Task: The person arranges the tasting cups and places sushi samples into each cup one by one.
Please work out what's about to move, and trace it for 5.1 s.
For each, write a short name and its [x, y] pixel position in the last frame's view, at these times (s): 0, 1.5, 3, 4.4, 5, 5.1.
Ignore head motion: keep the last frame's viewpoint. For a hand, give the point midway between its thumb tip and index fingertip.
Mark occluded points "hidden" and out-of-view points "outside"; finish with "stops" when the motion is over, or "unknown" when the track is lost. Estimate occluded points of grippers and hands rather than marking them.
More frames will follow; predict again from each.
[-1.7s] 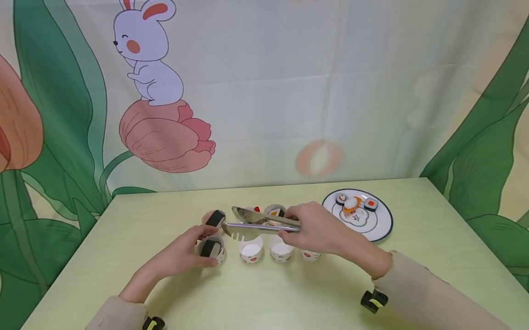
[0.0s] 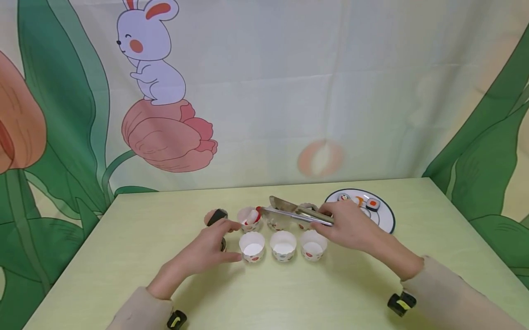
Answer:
metal tongs: [297, 214] [326, 205] [349, 201] [370, 199] stops
left hand: [238, 233] [250, 236] [249, 239] stops
right hand: [304, 218] [328, 209] [349, 206] [368, 204] stops

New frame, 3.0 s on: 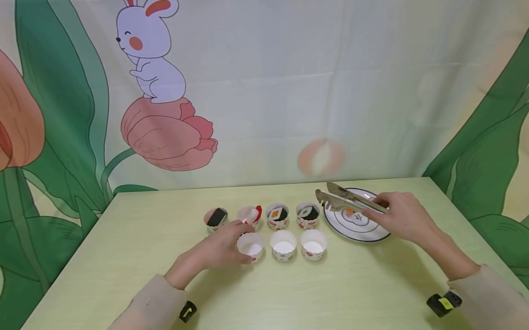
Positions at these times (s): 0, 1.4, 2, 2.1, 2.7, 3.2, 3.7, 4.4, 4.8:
metal tongs: [350, 201] [371, 198] [372, 200] [372, 200] [371, 200] [366, 199] [359, 200] [347, 202] [339, 205]
orange and white shrimp sushi: [350, 210] [350, 210] [353, 207] [353, 207] [350, 207] [344, 206] [337, 205] [325, 210] [317, 213]
right hand: [349, 205] [369, 204] [370, 206] [370, 206] [368, 207] [364, 206] [359, 205] [349, 208] [342, 211]

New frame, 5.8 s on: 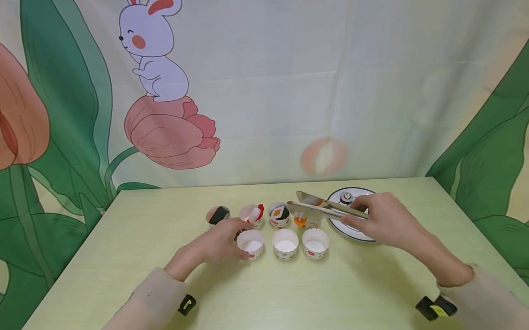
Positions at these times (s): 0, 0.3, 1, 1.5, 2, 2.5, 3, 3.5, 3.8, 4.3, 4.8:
metal tongs: [325, 208] [318, 211] [302, 218] [294, 223] [286, 229] [282, 231] [279, 233] [279, 233] [280, 229] [282, 224] [289, 219]
orange and white shrimp sushi: [303, 217] [296, 221] [279, 229] [268, 237] [260, 245] [255, 248] stops
right hand: [331, 213] [325, 215] [312, 221] [304, 226] [298, 230] [293, 232] [292, 234] [291, 233] [291, 229] [293, 227] [298, 222]

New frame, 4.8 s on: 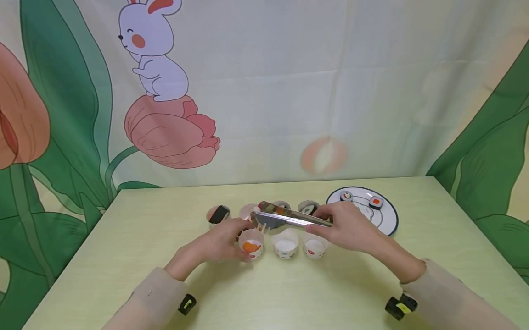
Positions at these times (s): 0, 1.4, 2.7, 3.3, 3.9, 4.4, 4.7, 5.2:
metal tongs: [289, 218] [304, 213] [326, 205] [335, 201] [349, 196] [363, 193] [371, 192] [383, 196]
left hand: [249, 236] [255, 229] [271, 230] [278, 227] [281, 230] stops
right hand: [298, 222] [311, 218] [329, 212] [336, 208] [348, 204] [360, 200] [367, 199] [380, 202]

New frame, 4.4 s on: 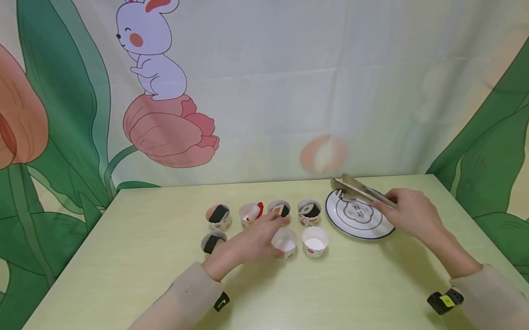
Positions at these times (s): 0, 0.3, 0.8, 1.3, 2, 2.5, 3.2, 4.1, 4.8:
metal tongs: [363, 192] [370, 191] [383, 194] [393, 198] [395, 200] [396, 203] [395, 202] [380, 201] [369, 203]
sushi roll with red-orange center: [375, 201] [375, 201] [375, 201] [375, 201] [376, 201] [382, 198] [381, 197] [363, 193] [347, 194]
right hand: [360, 198] [367, 198] [380, 201] [388, 203] [391, 204] [391, 207] [391, 208] [379, 206] [368, 208]

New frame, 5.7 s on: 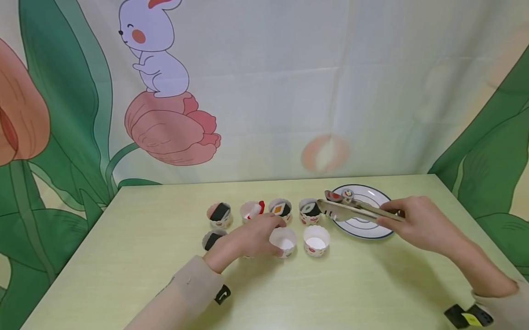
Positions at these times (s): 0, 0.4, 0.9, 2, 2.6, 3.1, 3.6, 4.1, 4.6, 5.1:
metal tongs: [358, 208] [351, 213] [339, 219] [327, 226] [322, 229] [320, 232] [319, 233] [317, 234] [321, 230] [329, 223]
sushi roll with red-orange center: [333, 198] [326, 202] [315, 208] [300, 218] [295, 223] [292, 225] [290, 226] [282, 242] stops
right hand: [359, 210] [352, 214] [342, 220] [330, 226] [326, 228] [325, 230] [323, 230] [322, 231] [325, 229] [332, 225]

